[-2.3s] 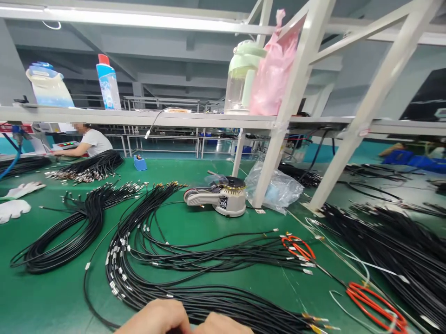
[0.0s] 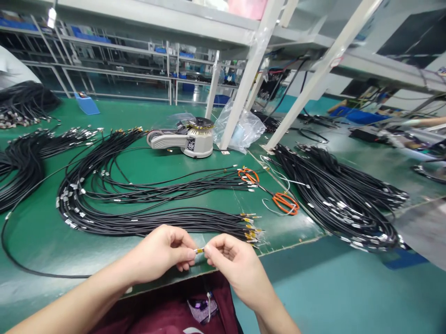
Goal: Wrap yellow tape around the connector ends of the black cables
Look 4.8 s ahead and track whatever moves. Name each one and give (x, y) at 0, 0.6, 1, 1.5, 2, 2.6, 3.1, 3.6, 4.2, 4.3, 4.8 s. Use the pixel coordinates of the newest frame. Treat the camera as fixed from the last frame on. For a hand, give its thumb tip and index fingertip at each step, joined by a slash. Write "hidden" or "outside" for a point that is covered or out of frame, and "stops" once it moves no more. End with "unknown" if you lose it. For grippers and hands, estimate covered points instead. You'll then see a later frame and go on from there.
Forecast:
black cable with white label: (21, 266) (20, 272) (18, 272) (66, 176) hidden hidden hidden hidden hidden hidden hidden
black cable with white label: hidden hidden hidden hidden hidden (80, 229) (44, 237) (41, 248) (78, 251) (80, 255) (102, 279)
left hand: (199, 254)/(197, 259) (198, 249)/(195, 265) (193, 256)/(197, 260) (65, 178)/(76, 179) (66, 224)/(77, 222) (43, 219)/(65, 215) (107, 234)/(122, 235) (116, 238)/(123, 235) (174, 253)/(176, 255) (187, 257)/(189, 262) (257, 285)/(257, 275)
right hand: (205, 245)/(206, 253) (205, 247)/(207, 259) (208, 241)/(209, 249) (254, 174)/(254, 179) unknown

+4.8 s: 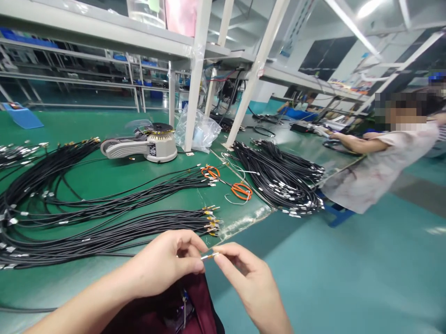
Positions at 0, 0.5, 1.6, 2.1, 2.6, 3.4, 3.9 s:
black cable with white label: (21, 310) (28, 311) outside (8, 195) (17, 216) hidden hidden
left hand: (207, 266)/(209, 258) (202, 260)/(200, 271) (197, 276)/(202, 284) (13, 198)/(22, 199) outside/(20, 216) outside/(5, 228) outside/(9, 228)
right hand: (216, 253)/(209, 256) (209, 250)/(209, 263) (208, 259)/(208, 271) (209, 157)/(207, 156) unknown

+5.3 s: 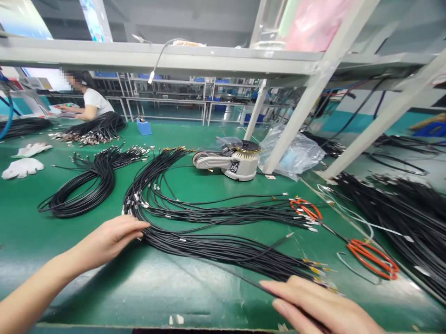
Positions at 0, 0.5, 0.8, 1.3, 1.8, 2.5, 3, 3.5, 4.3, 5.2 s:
black cable with white label: (150, 239) (136, 248) (146, 265) (163, 297) (167, 297) (164, 319) (164, 319) (155, 323) (184, 185) hidden
left hand: (139, 232)/(149, 231) (182, 273)/(187, 279) (244, 313)/(246, 327) outside (287, 333)/outside outside outside outside (181, 189)/(181, 190) (127, 219)/(134, 216)
right hand: (271, 296)/(256, 284) (263, 315)/(246, 304) outside/(259, 318) outside outside outside outside outside (326, 178)/(326, 186) (213, 253)/(208, 256)

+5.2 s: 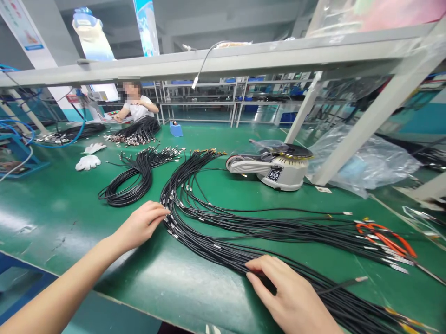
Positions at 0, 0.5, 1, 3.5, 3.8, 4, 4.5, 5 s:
black cable with white label: hidden (184, 236) (181, 254) (185, 258) (187, 263) (200, 275) (202, 275) (224, 296)
black cable with white label: hidden hidden (191, 248) (187, 256) (189, 263) (202, 275) (205, 274) (233, 284)
left hand: (165, 216)/(170, 214) (169, 214)/(173, 218) (172, 221)/(177, 225) (237, 294)/(248, 294) (251, 309)/(252, 315) outside (294, 333)/outside outside
right hand: (253, 270)/(247, 271) (247, 280)/(239, 278) unknown

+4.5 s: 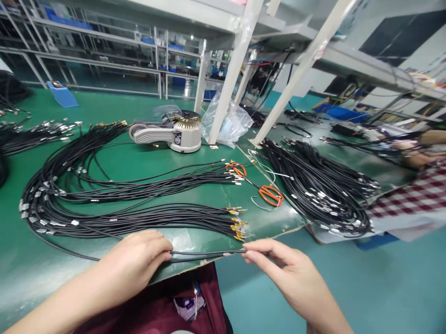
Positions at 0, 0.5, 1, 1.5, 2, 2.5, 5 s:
black cable with white label: (70, 252) (84, 259) (108, 262) (118, 265) (121, 266) (121, 266) hidden
black cable with white label: (74, 250) (101, 243) (116, 244) (124, 247) (127, 251) (127, 254) (88, 229)
left hand: (170, 249)/(173, 257) (218, 263)/(221, 274) (241, 274)/(243, 286) (242, 274)/(245, 286) (251, 277)/(251, 296) (250, 279)/(242, 301) (26, 207)/(47, 204)
right hand: (250, 251)/(244, 250) (236, 264)/(234, 265) (263, 269)/(262, 280) (264, 273)/(261, 281) (261, 277)/(258, 286) (259, 278)/(257, 290) unknown

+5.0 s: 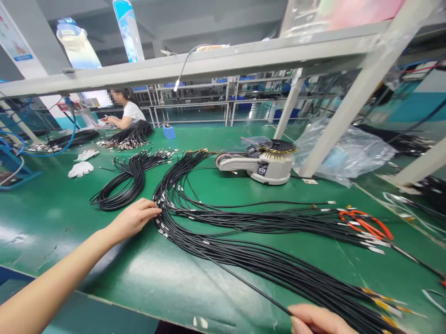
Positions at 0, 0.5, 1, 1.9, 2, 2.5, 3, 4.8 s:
black cable with white label: (183, 243) (182, 229) (184, 248) (210, 261) (212, 260) (219, 275) (230, 280) hidden
left hand: (155, 212)/(163, 212) (162, 213)/(169, 215) (225, 285)/(235, 294) (275, 321)/outside (292, 333)/outside outside outside unknown

